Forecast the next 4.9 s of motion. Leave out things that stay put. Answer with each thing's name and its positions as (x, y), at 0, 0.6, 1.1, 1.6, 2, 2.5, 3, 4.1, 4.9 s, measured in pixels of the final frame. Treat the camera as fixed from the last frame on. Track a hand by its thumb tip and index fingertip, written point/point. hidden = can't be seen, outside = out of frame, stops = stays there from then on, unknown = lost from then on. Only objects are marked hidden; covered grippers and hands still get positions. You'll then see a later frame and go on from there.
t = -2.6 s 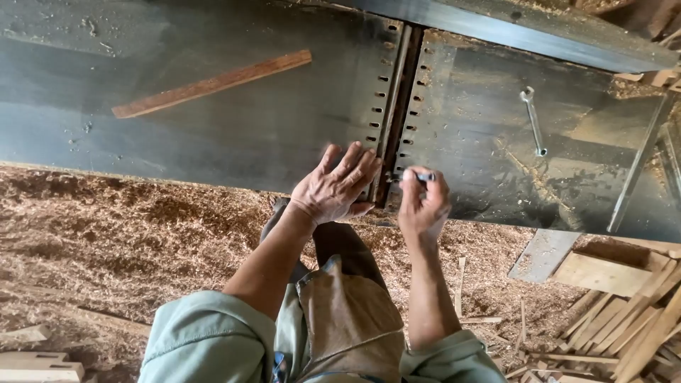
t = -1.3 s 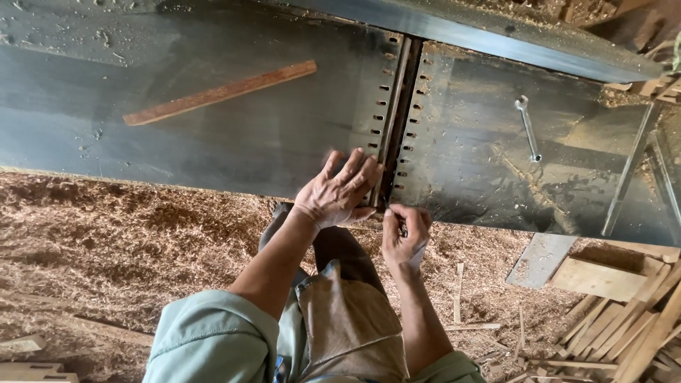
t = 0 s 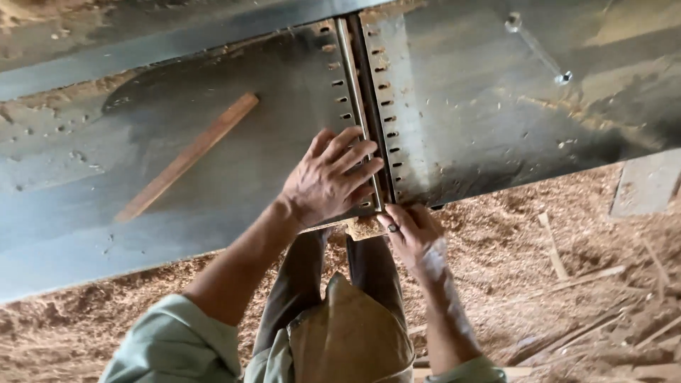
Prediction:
small combination wrench: (388, 223) (387, 223) (396, 221) (425, 261) (390, 236) (383, 225) (388, 227) (386, 227) (397, 215)
cylindrical jointer cutter head: (365, 112) (365, 108) (378, 116) (402, 134) (402, 143) (397, 140) (388, 135) (396, 133) (365, 113)
left hand: (374, 187)/(378, 164) (382, 191)/(371, 178) (388, 189)/(379, 176) (399, 198)/(391, 181) (394, 199)/(389, 181) (391, 197)/(384, 180) (386, 193)/(377, 177) (401, 200)/(388, 180) (380, 211)/(373, 177)
right hand: (383, 216)/(390, 207) (386, 210)/(388, 207) (399, 212)/(399, 212) (428, 258)/(417, 252) (386, 242)/(392, 237) (382, 229)/(385, 223) (382, 229)/(390, 231) (381, 231)/(390, 235) (400, 217)/(397, 215)

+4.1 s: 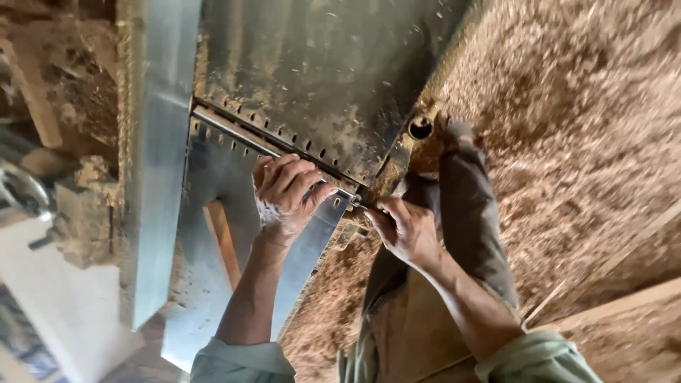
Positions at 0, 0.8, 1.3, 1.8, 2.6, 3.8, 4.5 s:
small combination wrench: (370, 206) (356, 195) (382, 192) (341, 169) (291, 152) (264, 142) (239, 124)
cylindrical jointer cutter head: (275, 149) (267, 145) (259, 145) (258, 145) (256, 145) (258, 145) (263, 141)
left hand: (337, 187)/(319, 178) (353, 198)/(310, 185) (336, 206)/(306, 193) (329, 208)/(307, 196) (324, 211)/(308, 196) (324, 211)/(309, 197) (330, 202)/(310, 195)
right hand: (369, 213)/(379, 210) (361, 194)/(356, 196) (380, 196)/(375, 187) (337, 177)/(337, 167) (283, 153)/(289, 146) (252, 138)/(261, 135) (231, 117)/(235, 115)

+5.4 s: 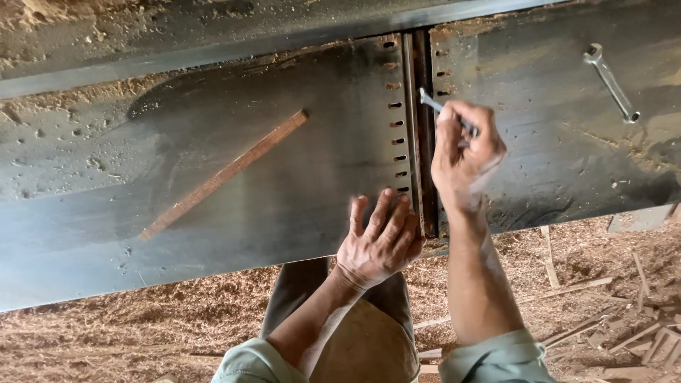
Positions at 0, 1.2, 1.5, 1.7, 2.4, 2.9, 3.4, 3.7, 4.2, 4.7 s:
small combination wrench: (445, 112) (460, 101) (446, 79) (437, 75) (464, 50) (451, 260) (426, 263) (436, 264) (428, 257) (435, 258)
cylindrical jointer cutter head: (422, 134) (420, 130) (421, 132) (420, 130) (419, 132) (426, 137) (457, 168) (447, 168) (441, 166) (437, 165)
left hand: (423, 238)/(415, 215) (418, 241)/(414, 214) (419, 241)/(413, 216) (418, 242)/(413, 216) (416, 233)/(413, 213) (430, 248)/(427, 214) (446, 243)/(437, 227) (428, 232)/(423, 214) (423, 227)/(418, 212) (421, 226)/(418, 213)
right hand: (447, 112)/(450, 110) (464, 94)/(465, 95) (451, 76)/(452, 76) (444, 78)/(445, 75) (471, 38)/(475, 50) (449, 281)/(449, 264) (422, 275)/(427, 264) (432, 274)/(437, 266) (425, 270)/(427, 261) (431, 266)/(438, 262)

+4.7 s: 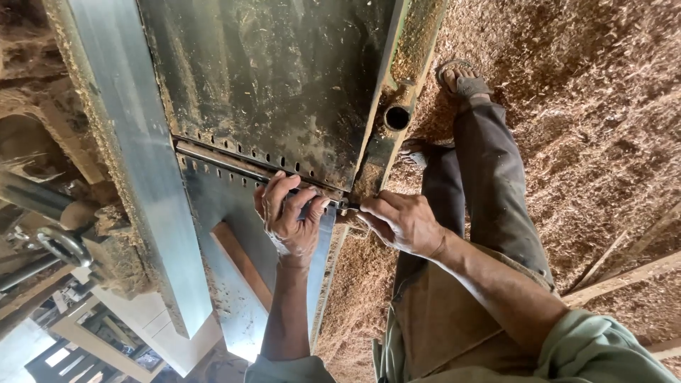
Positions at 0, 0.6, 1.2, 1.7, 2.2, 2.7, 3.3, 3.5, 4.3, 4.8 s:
small combination wrench: (356, 206) (355, 207) (353, 204) (351, 208) (362, 202) (346, 205) (344, 219) (355, 207) (335, 208) (325, 187)
long thin steel jointer blade: hidden hidden hidden hidden (254, 166) (254, 166) (256, 168) (268, 160) (271, 175) (268, 170)
left hand: (325, 196)/(314, 191) (329, 197)/(313, 191) (328, 196)/(313, 191) (327, 199)/(313, 193) (325, 199)/(311, 196) (315, 203)/(302, 201) (307, 215)/(293, 214) (303, 217)/(291, 219) (260, 216)/(248, 215) (247, 216)/(240, 220)
right hand: (365, 213)/(360, 208) (368, 215)/(365, 212) (362, 216)/(358, 207) (364, 212)/(360, 211) (367, 214)/(357, 202) (350, 213)/(345, 207) (334, 215)/(338, 212) (348, 201)/(349, 199) (337, 209)/(344, 206) (328, 205)/(339, 188)

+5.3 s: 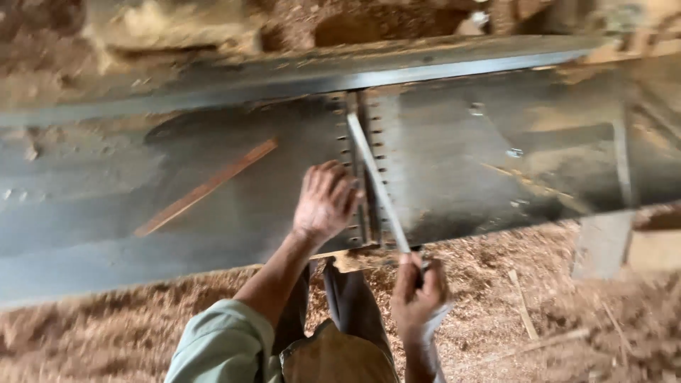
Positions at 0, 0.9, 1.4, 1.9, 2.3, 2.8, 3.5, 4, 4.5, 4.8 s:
small combination wrench: (422, 264) (617, 220) (565, 177) stops
long thin steel jointer blade: (379, 184) (603, 148) (620, 138) stops
long thin steel jointer blade: hidden outside outside outside outside (673, 130) (666, 159) outside outside (644, 369)
left hand: (356, 192)/(354, 183) (365, 187)/(355, 167) (359, 180)/(350, 164) (357, 178)/(350, 163) (369, 175)/(354, 157) (363, 175)/(350, 161) (351, 177)/(343, 159) (361, 252)/(342, 241) unknown
right hand: (409, 261)/(408, 259) (595, 229)/(588, 232) (558, 182)/(563, 178) (546, 165)/(564, 159) (666, 192)/(673, 193) outside (666, 211)/(657, 208) (675, 249)/(666, 251) (666, 288)/(655, 292) outside

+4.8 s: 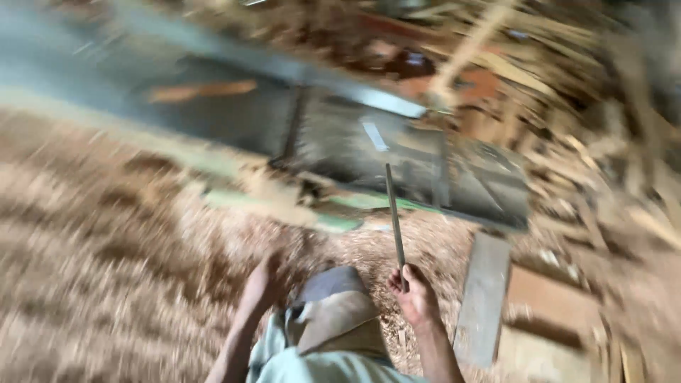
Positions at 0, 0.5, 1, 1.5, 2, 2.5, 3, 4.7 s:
long thin steel jointer blade: (396, 223) (299, 260) (330, 259) (290, 280) (273, 329) (266, 342) (245, 339) (178, 269)
left hand: (288, 265)/(285, 256) (311, 270)/(315, 257) (312, 281)/(311, 282) (261, 312)/(232, 305) (273, 338)/(276, 329) (246, 352)/(248, 352) (223, 352)/(226, 351) (161, 271)/(166, 265)
right hand: (406, 268)/(400, 268) (336, 295)/(330, 299) (339, 276)/(333, 245) (345, 288)/(345, 282) (336, 319)/(333, 313) (337, 341)/(327, 321) (318, 329)/(311, 314) (237, 264)/(233, 258)

